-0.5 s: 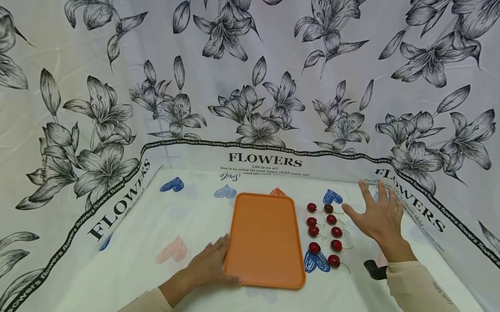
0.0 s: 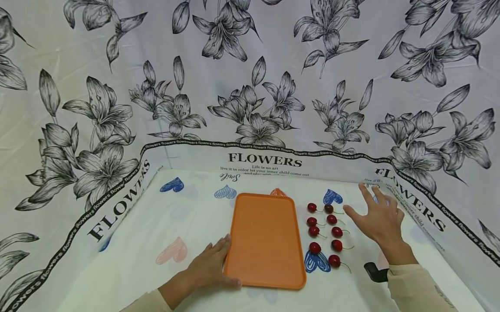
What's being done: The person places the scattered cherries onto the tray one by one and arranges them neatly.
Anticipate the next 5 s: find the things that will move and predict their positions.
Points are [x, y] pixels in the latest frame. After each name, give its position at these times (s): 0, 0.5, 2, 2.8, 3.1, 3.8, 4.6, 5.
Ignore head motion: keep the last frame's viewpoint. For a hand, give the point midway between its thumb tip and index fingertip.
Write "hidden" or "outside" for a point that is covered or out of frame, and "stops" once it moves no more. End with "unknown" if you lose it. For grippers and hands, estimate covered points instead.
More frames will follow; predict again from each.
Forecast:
red cherry: [334, 261] [334, 261] [334, 261] [333, 262] [334, 257] [318, 219] [280, 198] [267, 195]
right hand: [351, 195] [349, 201] [338, 254] [336, 267] [337, 262] [319, 224] [281, 200] [267, 199]

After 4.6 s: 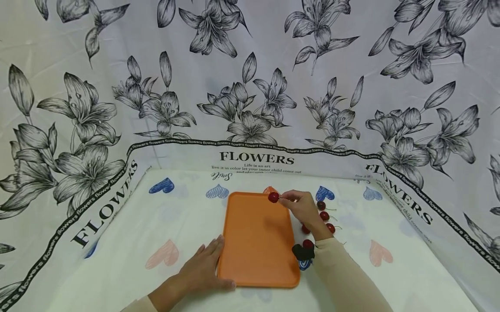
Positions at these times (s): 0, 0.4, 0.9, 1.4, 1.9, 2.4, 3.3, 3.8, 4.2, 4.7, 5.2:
red cherry: [273, 197] [260, 195] [249, 196] [243, 198] [239, 198] stops
right hand: [274, 199] [260, 198] [248, 198] [242, 200] [238, 201] [236, 199] [236, 197] [242, 189] [254, 190] [287, 197] [320, 215]

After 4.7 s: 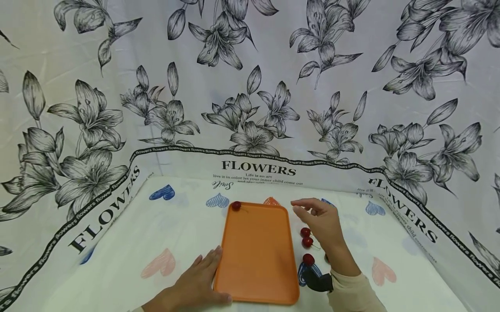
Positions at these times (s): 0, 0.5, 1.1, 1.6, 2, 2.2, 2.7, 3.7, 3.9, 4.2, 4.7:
red cherry: [309, 259] [309, 259] [309, 259] [309, 259] [310, 259] [310, 259] [309, 257] [288, 224] [277, 219] [264, 211] [246, 209]
right hand: [289, 207] [322, 226] [316, 256] [312, 265] [311, 270] [310, 271] [312, 266] [291, 232] [280, 225] [266, 217] [247, 213]

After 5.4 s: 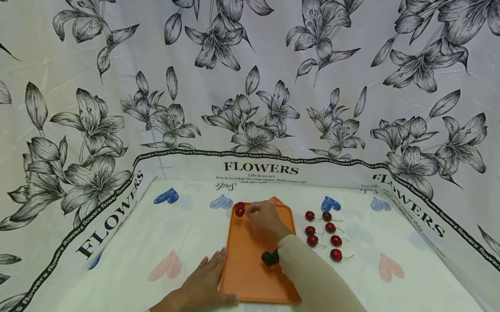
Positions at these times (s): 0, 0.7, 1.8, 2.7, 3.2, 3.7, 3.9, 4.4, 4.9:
right hand: [240, 216] [239, 216] [242, 205] [272, 187] [306, 195] [330, 213] [338, 224] [340, 245] [339, 256]

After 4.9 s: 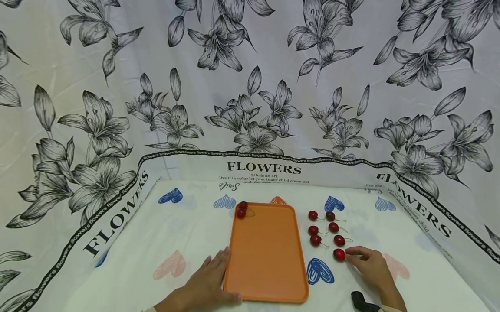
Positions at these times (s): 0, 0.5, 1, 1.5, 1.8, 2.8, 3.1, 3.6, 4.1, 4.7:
bright red cherry: [339, 255] [339, 254] [342, 245] [346, 227] [340, 215] [293, 195] [280, 195] [262, 201] [248, 211] [239, 220]
right hand: [342, 256] [343, 258] [345, 248] [349, 229] [345, 218] [297, 197] [282, 197] [263, 203] [249, 213] [238, 221]

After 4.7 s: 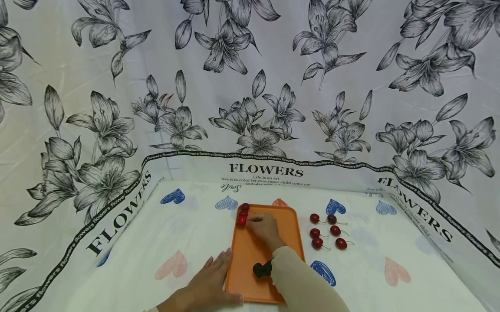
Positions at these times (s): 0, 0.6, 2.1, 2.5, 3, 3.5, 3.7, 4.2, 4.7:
right hand: [241, 223] [240, 224] [270, 198] [300, 201] [339, 211] [331, 224] [327, 228] [322, 239] [321, 245]

